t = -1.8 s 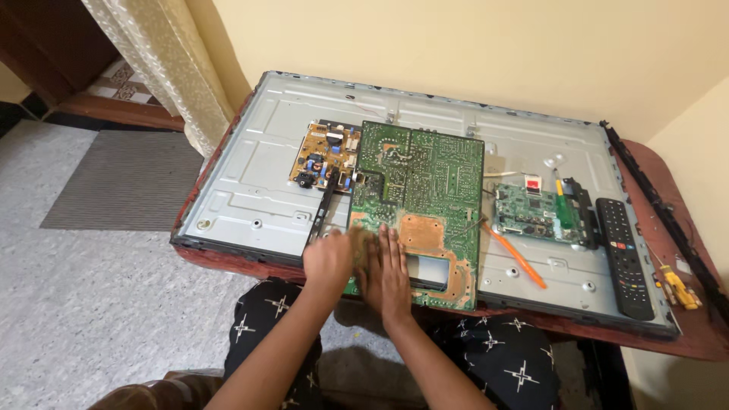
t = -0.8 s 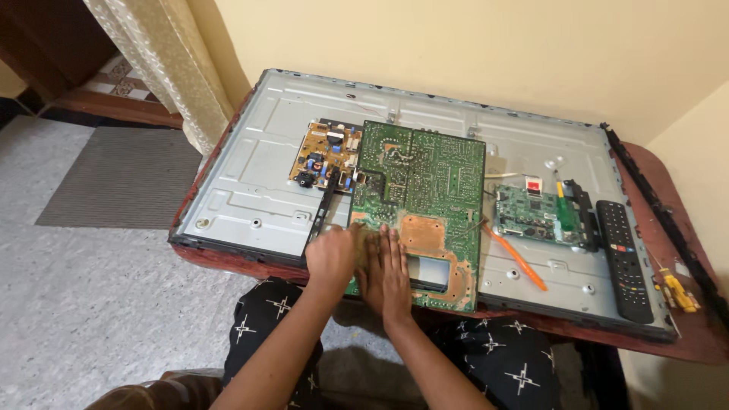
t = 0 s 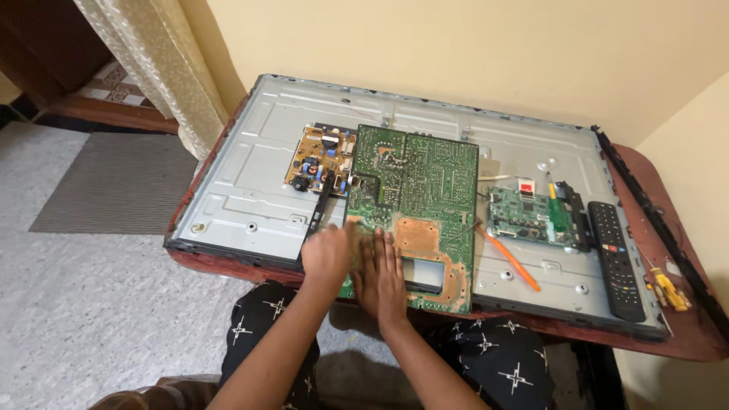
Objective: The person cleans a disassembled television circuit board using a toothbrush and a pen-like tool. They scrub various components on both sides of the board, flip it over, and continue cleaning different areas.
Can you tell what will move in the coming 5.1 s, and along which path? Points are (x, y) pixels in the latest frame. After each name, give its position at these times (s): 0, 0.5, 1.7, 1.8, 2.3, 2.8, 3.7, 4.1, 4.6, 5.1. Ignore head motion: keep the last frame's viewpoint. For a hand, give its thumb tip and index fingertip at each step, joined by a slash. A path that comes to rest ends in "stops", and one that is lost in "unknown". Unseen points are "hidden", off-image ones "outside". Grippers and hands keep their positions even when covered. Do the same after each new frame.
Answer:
orange toothbrush: (510, 259) (510, 259) (510, 259) (510, 259) (510, 259) (510, 259) (514, 221) (379, 251) (408, 227) (423, 232)
left hand: (350, 235)/(345, 234) (348, 245)/(344, 244) (347, 230)/(346, 234) (346, 228)/(346, 233) (349, 235)/(346, 237) (348, 238)/(343, 240) (346, 254)/(334, 228) stops
right hand: (353, 269)/(367, 237) (353, 270)/(367, 236) (355, 270)/(367, 236) (355, 270)/(367, 237) (355, 270)/(366, 234) (358, 271)/(365, 237) (525, 245)/(525, 235) (405, 258)/(396, 248) (427, 244)/(418, 232) (440, 246)/(429, 236)

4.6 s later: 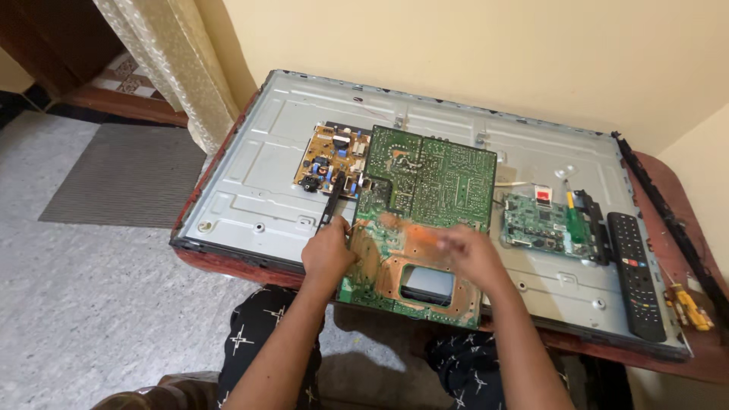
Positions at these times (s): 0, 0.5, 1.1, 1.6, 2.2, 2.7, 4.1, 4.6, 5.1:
orange toothbrush: (419, 233) (435, 238) (516, 260) (526, 270) stops
thin pen-like metal scraping tool: hidden hidden (366, 228) (362, 246) (414, 217) hidden hidden hidden hidden
left hand: (357, 260)/(345, 232) (359, 260)/(348, 233) (355, 246)/(360, 232) (365, 247)/(361, 226) (371, 237)/(361, 221) (373, 261)/(351, 214) (389, 262)/(347, 221) stops
right hand: (438, 250)/(428, 238) (452, 253)/(440, 242) (529, 277)/(530, 266) (386, 242)/(387, 238) (418, 216)/(410, 214) (395, 243)/(381, 231) stops

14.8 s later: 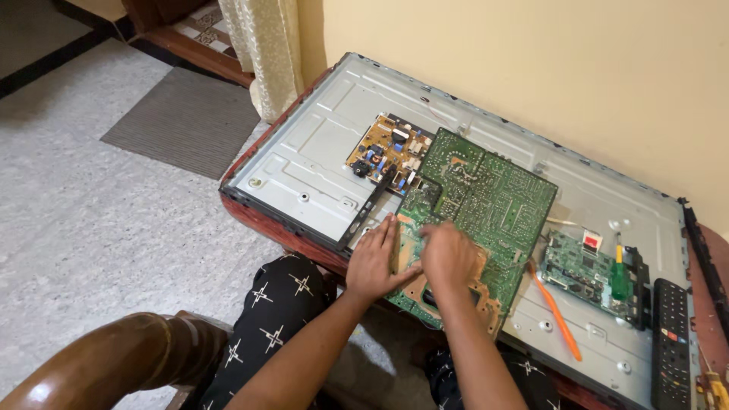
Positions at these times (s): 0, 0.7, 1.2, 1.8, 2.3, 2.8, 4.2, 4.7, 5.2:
orange toothbrush: (555, 313) (555, 313) (555, 313) (555, 313) (555, 313) (555, 313) (460, 224) (433, 264) (464, 234)
right hand: (431, 234)/(420, 231) (435, 235)/(421, 229) (431, 230)/(419, 225) (434, 234)/(420, 228) (430, 235)/(419, 230) (430, 231)/(419, 226) (471, 250)/(471, 233) (459, 272)/(451, 260) (476, 265)/(469, 248)

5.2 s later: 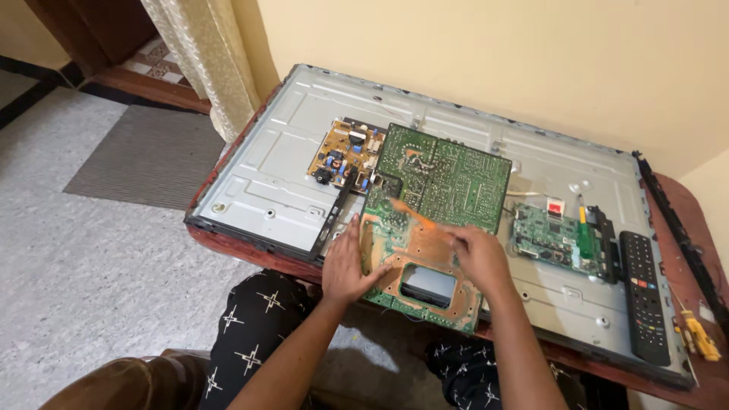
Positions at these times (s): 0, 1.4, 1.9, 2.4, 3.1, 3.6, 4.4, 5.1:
orange toothbrush: (426, 223) (538, 286) stops
thin pen-like metal scraping tool: hidden (566, 247) (402, 239) (397, 253) (399, 254) stops
right hand: (446, 250)/(438, 235) (566, 265)/(570, 250) (417, 249)/(402, 238) (417, 254)/(401, 247) (419, 258)/(402, 251) (419, 257)/(405, 250) (426, 255)/(416, 249) (430, 251)/(430, 250)

